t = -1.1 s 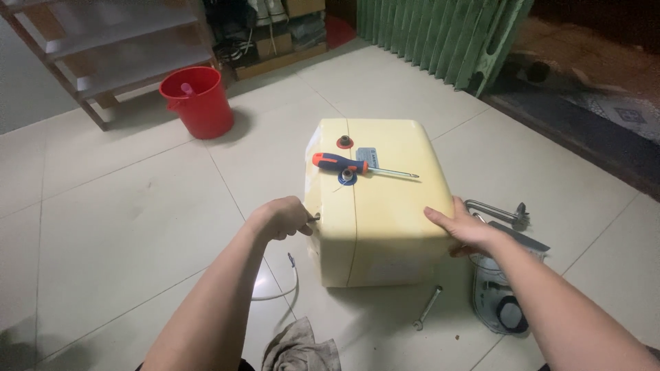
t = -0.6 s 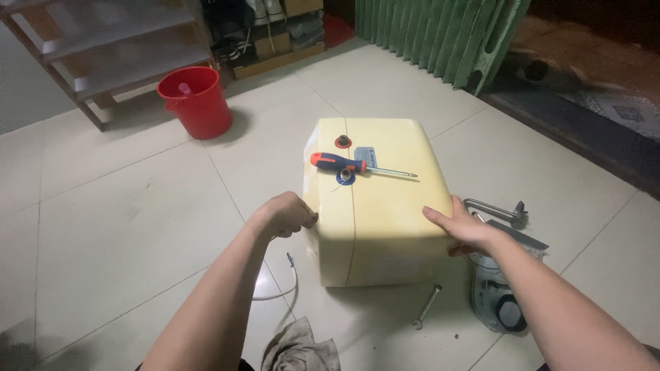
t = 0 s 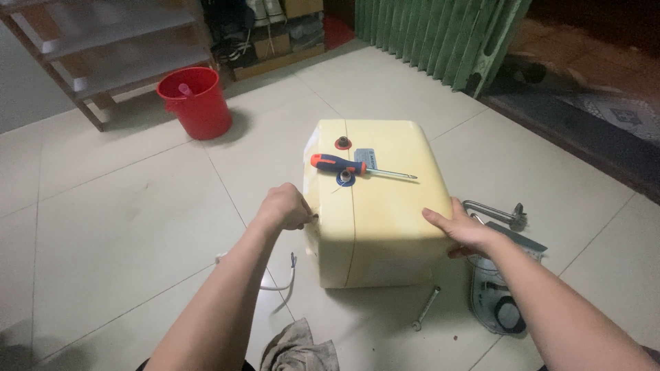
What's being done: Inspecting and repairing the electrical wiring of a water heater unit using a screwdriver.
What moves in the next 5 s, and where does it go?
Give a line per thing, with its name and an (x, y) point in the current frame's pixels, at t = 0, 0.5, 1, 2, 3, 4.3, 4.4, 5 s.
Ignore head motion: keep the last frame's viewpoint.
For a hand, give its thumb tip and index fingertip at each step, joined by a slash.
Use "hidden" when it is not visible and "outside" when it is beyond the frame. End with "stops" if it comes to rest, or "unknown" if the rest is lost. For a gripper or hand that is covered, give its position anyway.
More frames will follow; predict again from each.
white power cable: (266, 289) (265, 293) (263, 294) (257, 298) (258, 273) (251, 280) (258, 284) (254, 276)
left hand: (308, 220)/(308, 211) (310, 216)/(300, 214) (307, 219)/(309, 216) (305, 228)/(305, 224) (296, 221)/(303, 218) (284, 249)/(307, 220) (283, 253)/(306, 219) (296, 221)/(299, 228)

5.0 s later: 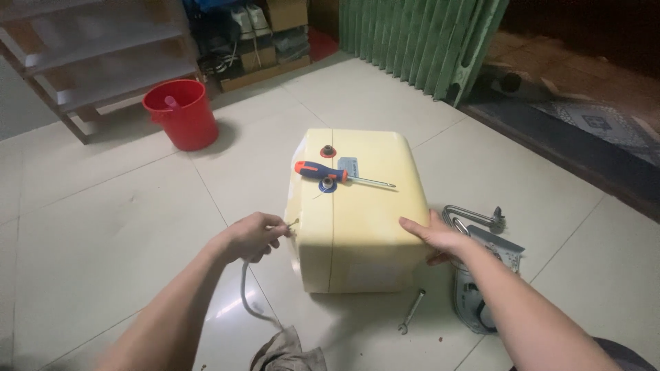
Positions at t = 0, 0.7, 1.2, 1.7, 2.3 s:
white power cable: (243, 283) (234, 275) (234, 289) (239, 283) (236, 289)
left hand: (285, 227)/(288, 235) (283, 230)/(290, 224) (283, 232)/(287, 225) (285, 227)/(287, 221) (293, 227)/(290, 228)

